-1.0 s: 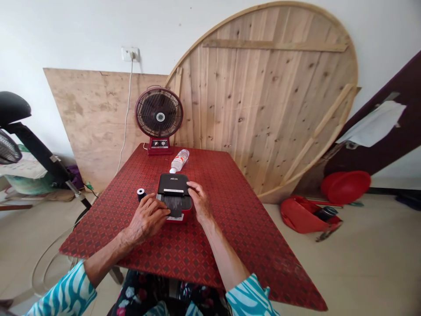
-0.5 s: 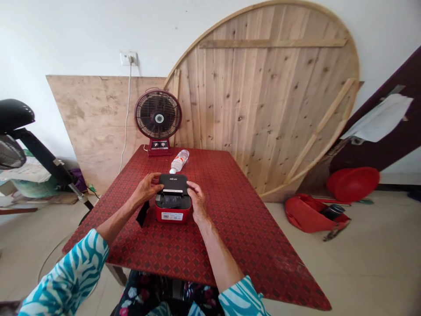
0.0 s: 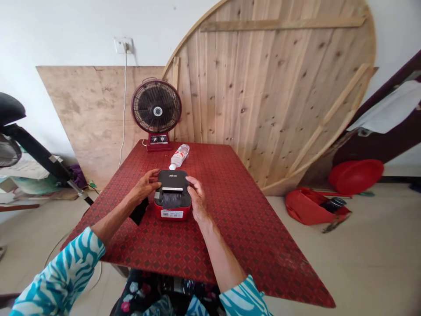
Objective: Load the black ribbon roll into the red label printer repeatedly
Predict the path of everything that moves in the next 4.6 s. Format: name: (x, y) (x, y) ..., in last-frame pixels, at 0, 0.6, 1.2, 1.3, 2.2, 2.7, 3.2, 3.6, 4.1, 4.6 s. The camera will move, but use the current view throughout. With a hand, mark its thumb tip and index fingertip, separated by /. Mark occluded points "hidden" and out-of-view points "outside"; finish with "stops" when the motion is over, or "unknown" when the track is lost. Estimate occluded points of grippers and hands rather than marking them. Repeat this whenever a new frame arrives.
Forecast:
black ribbon roll: hidden hidden hidden hidden hidden (174, 179) (175, 177) (175, 177) (136, 171) (126, 205)
left hand: (162, 183)/(160, 170) (162, 186)/(164, 177) (161, 192)/(167, 182) (161, 192)/(166, 182) (159, 194)/(162, 179) (160, 194)/(164, 180) (171, 186)/(176, 185) (169, 185)/(174, 181) (138, 181)/(136, 166) (129, 211)/(126, 205)
right hand: (188, 186)/(185, 178) (187, 187)/(185, 177) (194, 191)/(190, 184) (192, 191)/(189, 186) stops

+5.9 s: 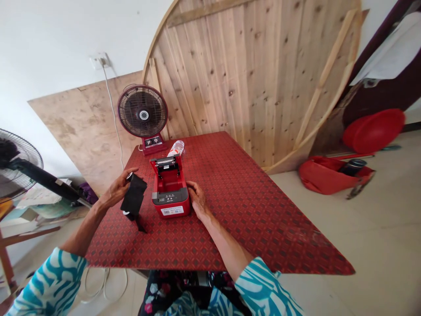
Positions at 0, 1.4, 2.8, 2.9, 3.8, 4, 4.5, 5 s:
black ribbon roll: (135, 181) hidden (170, 188) (169, 190) hidden hidden hidden hidden
left hand: (138, 181)/(138, 169) (169, 187)/(172, 185) (164, 194)/(166, 194) (164, 198)/(166, 198) (165, 212)/(170, 211) stops

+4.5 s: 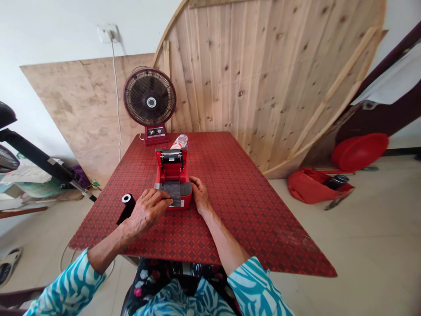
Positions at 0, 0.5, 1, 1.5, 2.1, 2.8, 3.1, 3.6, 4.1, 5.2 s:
left hand: (166, 204)/(172, 202) (166, 203)/(172, 203) (169, 204)/(175, 204) (169, 207)/(175, 205) (169, 206)/(175, 206) (168, 207)/(175, 205) (162, 199)/(168, 197) (162, 176)/(160, 168) (162, 176)/(164, 176) (161, 188)/(163, 178)
right hand: (191, 183)/(187, 178) (191, 184)/(187, 178) (194, 178)/(191, 172) (180, 183)/(178, 176) (190, 150)/(184, 152) (188, 170)/(183, 168) (193, 178)/(184, 176) (193, 180)/(185, 175) (193, 184)/(187, 176) (193, 180)/(187, 176)

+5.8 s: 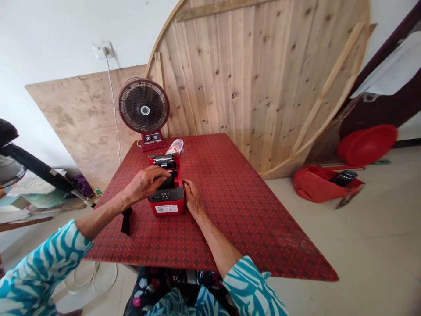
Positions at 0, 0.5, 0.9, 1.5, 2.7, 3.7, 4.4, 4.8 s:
black ribbon roll: (124, 208) (124, 208) (124, 208) (124, 208) (124, 208) (164, 180) (167, 183) (168, 184)
black ribbon roll: (168, 180) (169, 179) (165, 180) (167, 177) (145, 175) stops
left hand: (165, 177)/(171, 178) (166, 178)/(172, 174) (165, 180)/(165, 178) (160, 175)/(168, 174) (124, 177)/(130, 170) (164, 187)/(167, 173) (170, 182)/(173, 181) (164, 187)/(168, 188)

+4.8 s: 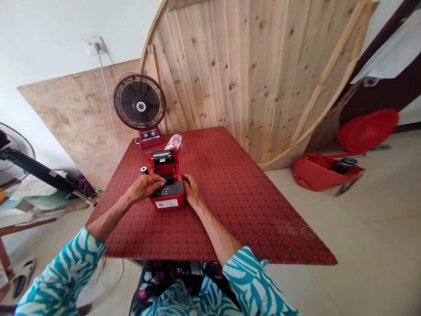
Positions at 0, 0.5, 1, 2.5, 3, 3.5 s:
black ribbon roll: (168, 180) (165, 180) (158, 181) hidden (123, 178) (123, 178)
left hand: (163, 183)/(167, 184) (170, 197)/(172, 197) (167, 201)/(174, 197) (152, 191)/(154, 178) (152, 192)/(154, 178) (157, 183)/(160, 173)

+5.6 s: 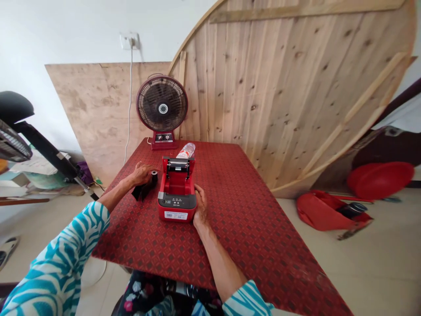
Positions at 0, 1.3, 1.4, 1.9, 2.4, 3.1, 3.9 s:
black ribbon roll: (142, 178) (173, 207) (174, 209) (174, 211) (178, 207) (188, 188) (180, 216)
left hand: (149, 177)/(158, 172) (166, 214)/(169, 199) (166, 217)/(170, 199) (163, 220)/(170, 206) (167, 216)/(173, 203) (180, 196)/(179, 185) (181, 226)/(189, 211)

